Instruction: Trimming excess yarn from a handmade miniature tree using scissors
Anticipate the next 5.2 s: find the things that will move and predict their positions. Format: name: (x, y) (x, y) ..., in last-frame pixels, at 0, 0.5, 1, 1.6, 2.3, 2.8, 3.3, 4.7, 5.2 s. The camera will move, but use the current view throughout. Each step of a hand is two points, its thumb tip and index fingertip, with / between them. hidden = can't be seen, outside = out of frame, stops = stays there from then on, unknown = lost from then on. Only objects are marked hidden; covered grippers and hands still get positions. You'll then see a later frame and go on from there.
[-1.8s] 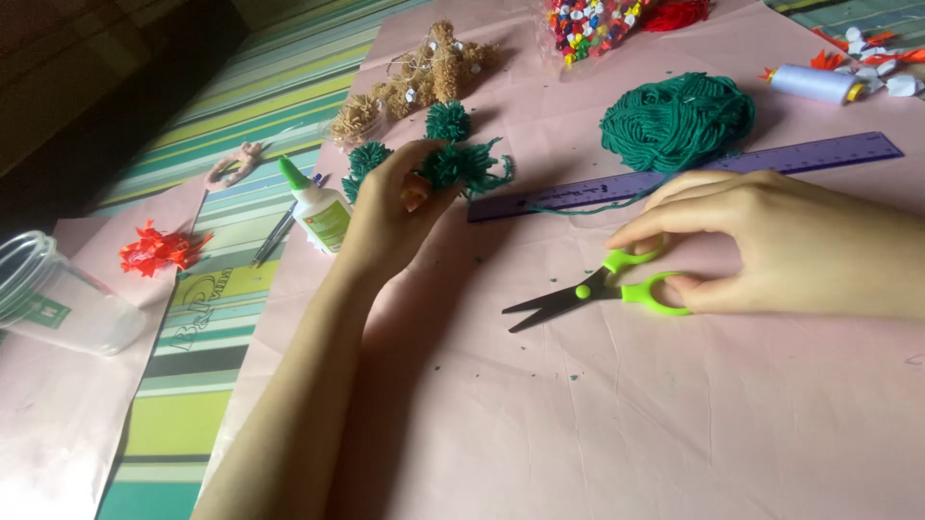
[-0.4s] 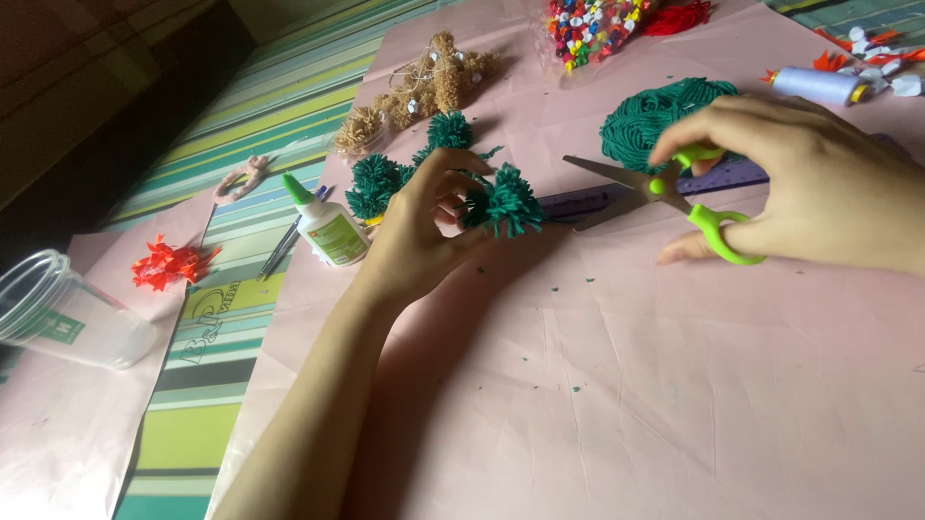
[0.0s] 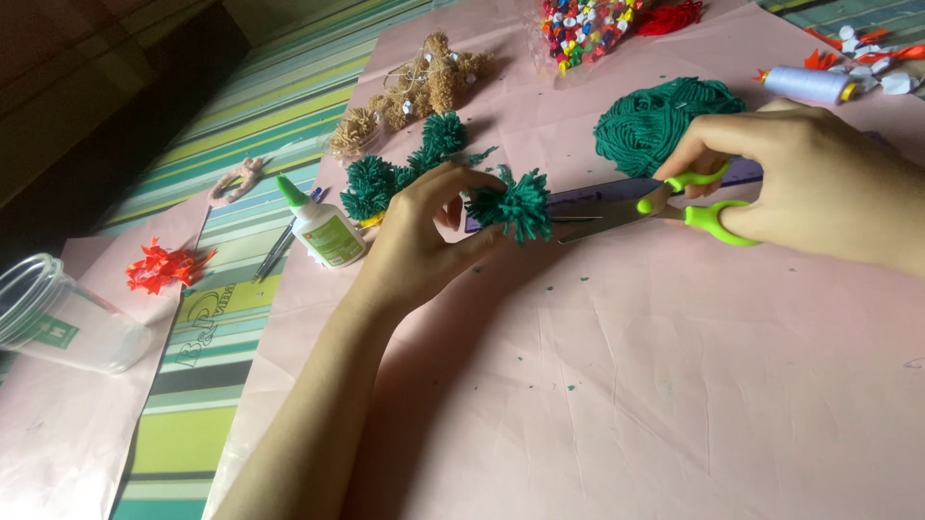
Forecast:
green-handled scissors: (656, 208) (658, 199) (652, 197) (657, 195) (669, 194) (668, 205) (666, 211) (717, 176) (705, 174)
green yarn pom-pom: (513, 205) (510, 200) (495, 194) (499, 202) (532, 211) (544, 212) (551, 214) (537, 204) (521, 188)
left hand: (498, 230)/(505, 191) (505, 207)/(491, 234) (493, 219)/(476, 178) (489, 219)/(488, 188) (513, 228)/(527, 186) (527, 228)/(535, 189) (527, 235)/(543, 186) (546, 209)/(538, 180) (552, 208)/(524, 169)
right hand: (694, 218)/(673, 187) (703, 215)/(683, 188) (669, 208)/(671, 193) (667, 238)/(635, 185) (675, 213)/(677, 195) (702, 220)/(684, 203) (708, 232)/(682, 215) (677, 260)/(687, 158) (674, 243)/(635, 116)

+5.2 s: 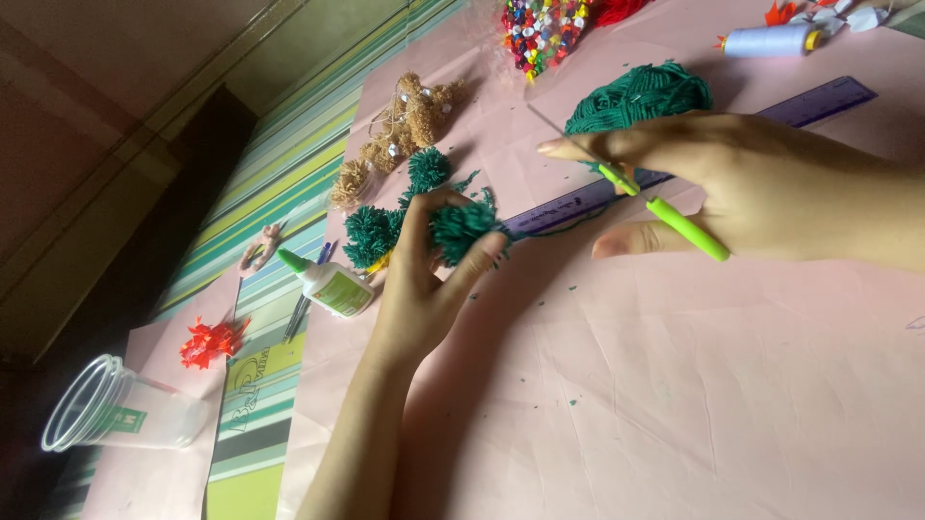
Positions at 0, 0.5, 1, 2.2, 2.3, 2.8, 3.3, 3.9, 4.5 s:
green-handled scissors: (627, 188) (615, 202) (614, 202) (608, 203) (610, 197) (602, 196) (594, 211) (584, 218) (586, 220)
green yarn pom-pom: (467, 231) (481, 224) (484, 223) (502, 243) (498, 239) (488, 233) (481, 233) (465, 227) (471, 231)
left hand: (497, 245)/(468, 211) (479, 230)/(454, 267) (493, 242)/(482, 211) (514, 251)/(476, 265) (499, 237)/(456, 267) (500, 239)/(490, 241) (487, 232)/(480, 211) (467, 224)/(477, 232) (475, 229)/(480, 224)
right hand: (616, 257)/(549, 147) (625, 243)/(569, 167) (621, 246)/(609, 182) (611, 287)/(616, 198) (614, 267)/(623, 199) (626, 229)/(581, 171) (640, 265)/(579, 197) (650, 245)/(601, 246) (635, 254)/(584, 226)

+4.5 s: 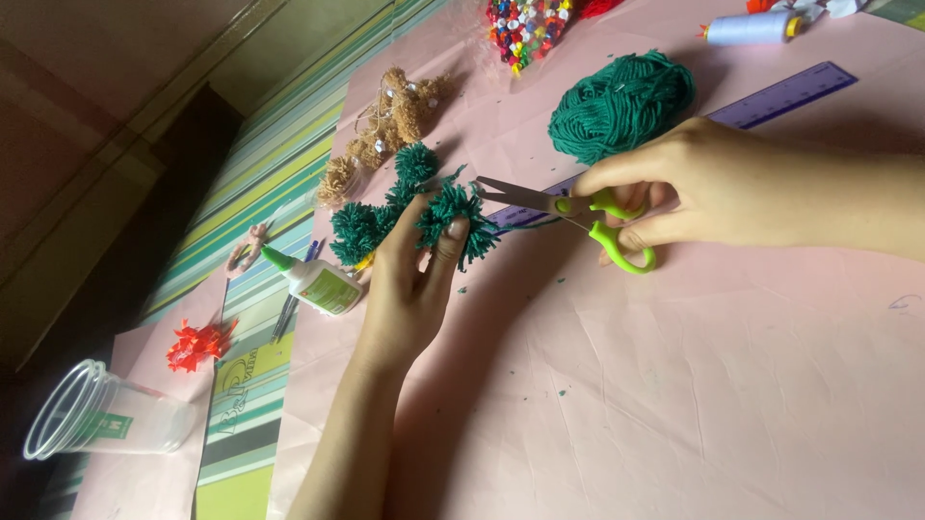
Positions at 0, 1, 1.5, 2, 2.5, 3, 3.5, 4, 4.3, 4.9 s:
green-handled scissors: (572, 209) (573, 211) (570, 201) (573, 179) (574, 207) stops
green yarn pom-pom: (455, 222) (461, 224) (465, 225) (476, 233) (463, 227) (465, 228) (470, 232) stops
left hand: (460, 220)/(465, 215) (463, 223)/(468, 220) (471, 228)/(473, 223) (494, 240)/(475, 215) (464, 217)/(427, 256) (467, 220)/(433, 258) (470, 223)/(451, 257) (472, 225)/(452, 260) (474, 225)/(453, 261) (488, 235)/(477, 225)
right hand: (622, 242)/(570, 215) (630, 239)/(580, 224) (600, 259)/(575, 222) (603, 233)/(567, 173) (603, 239)/(531, 196) (618, 240)/(533, 203) (610, 235)/(535, 206) (607, 236)/(537, 209) (606, 232)/(533, 212) (610, 258)/(536, 200)

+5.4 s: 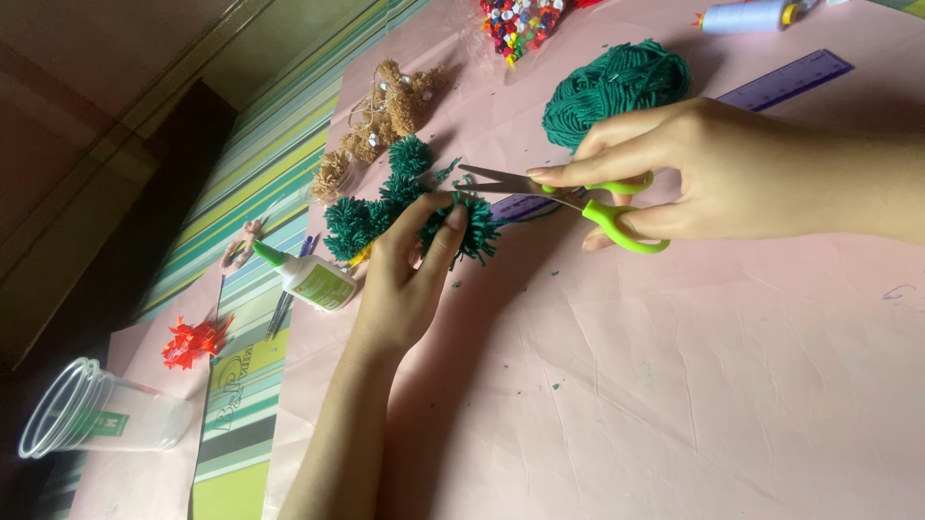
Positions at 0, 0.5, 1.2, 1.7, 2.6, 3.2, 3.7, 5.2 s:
green-handled scissors: (559, 191) (573, 202) (567, 228) (563, 229) (562, 229) (561, 231) (560, 232) (588, 223)
green yarn pom-pom: (461, 228) (455, 245) (456, 253) (453, 251) (449, 249) (446, 250) (444, 251) (439, 225)
left hand: (459, 215)/(466, 214) (460, 213)/(481, 221) (474, 218)/(493, 230) (465, 211)/(492, 215) (461, 209)/(489, 213) (459, 211)/(485, 215) (459, 212)/(483, 217) (460, 230)/(462, 220)
right hand: (607, 235)/(529, 181) (600, 236)/(539, 195) (597, 270)/(533, 230) (593, 276)/(531, 226) (598, 277)/(528, 220) (595, 275)/(529, 230) (609, 274)/(537, 225) (617, 154)/(604, 168)

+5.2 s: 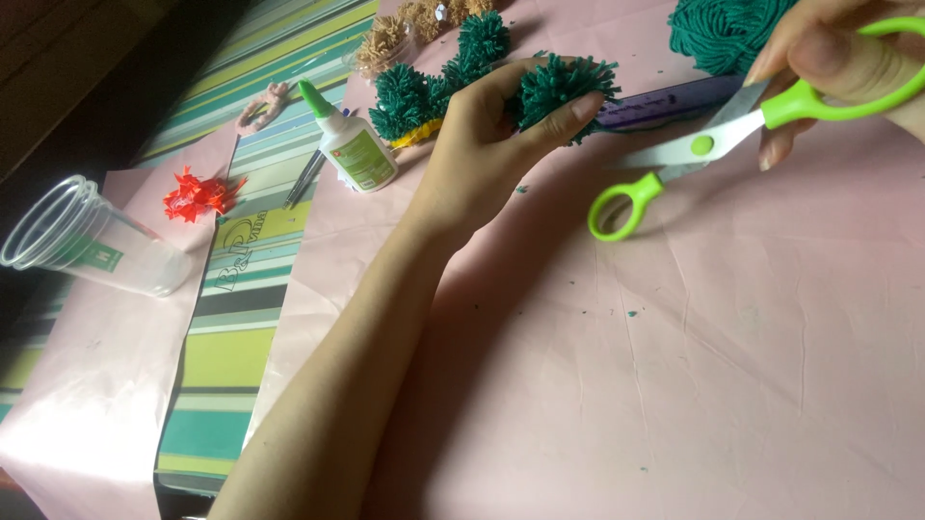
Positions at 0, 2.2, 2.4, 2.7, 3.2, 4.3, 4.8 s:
green-handled scissors: (711, 144) hidden (654, 72) (651, 74) (625, 80) (648, 106) (666, 85)
green yarn pom-pom: (562, 97) (552, 123) (552, 125) (555, 127) (553, 132) (538, 142) (561, 155)
left hand: (594, 104)/(588, 98) (591, 140)/(595, 102) (598, 145)/(600, 102) (598, 149)/(606, 106) (594, 150)/(597, 109) (587, 125)/(598, 146) (630, 168)/(640, 140)

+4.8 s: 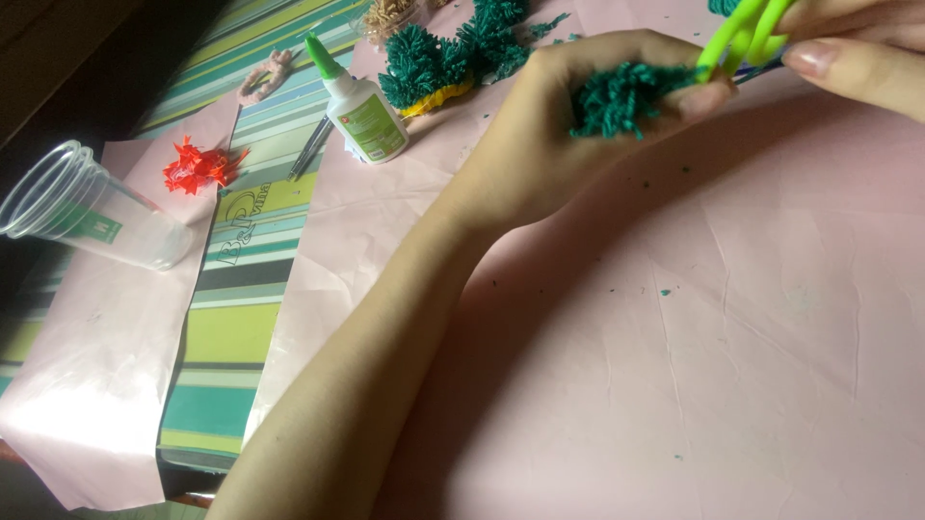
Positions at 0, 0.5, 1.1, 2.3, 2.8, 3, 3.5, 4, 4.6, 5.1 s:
green-handled scissors: (746, 26) (787, 34) (832, 35) hidden (872, 28) (855, 36) (845, 5) (828, 26) (836, 30) (844, 22)
green yarn pom-pom: (624, 98) (664, 140) (681, 144) (589, 79) (600, 80) (609, 100) (608, 45) (631, 26) (622, 1) (649, 20)
left hand: (707, 114)/(722, 81) (742, 154)/(745, 122) (765, 165)/(771, 128) (564, 50)/(573, 71) (637, 98)/(635, 31) (644, 126)/(658, 89) (615, 73)/(611, 71) outside/(581, 93) (662, 19)/outside outside/(619, 81)
right hand: (799, 56)/(778, 17) (774, 130)/(754, 29) (782, 100)/(768, 17) unknown

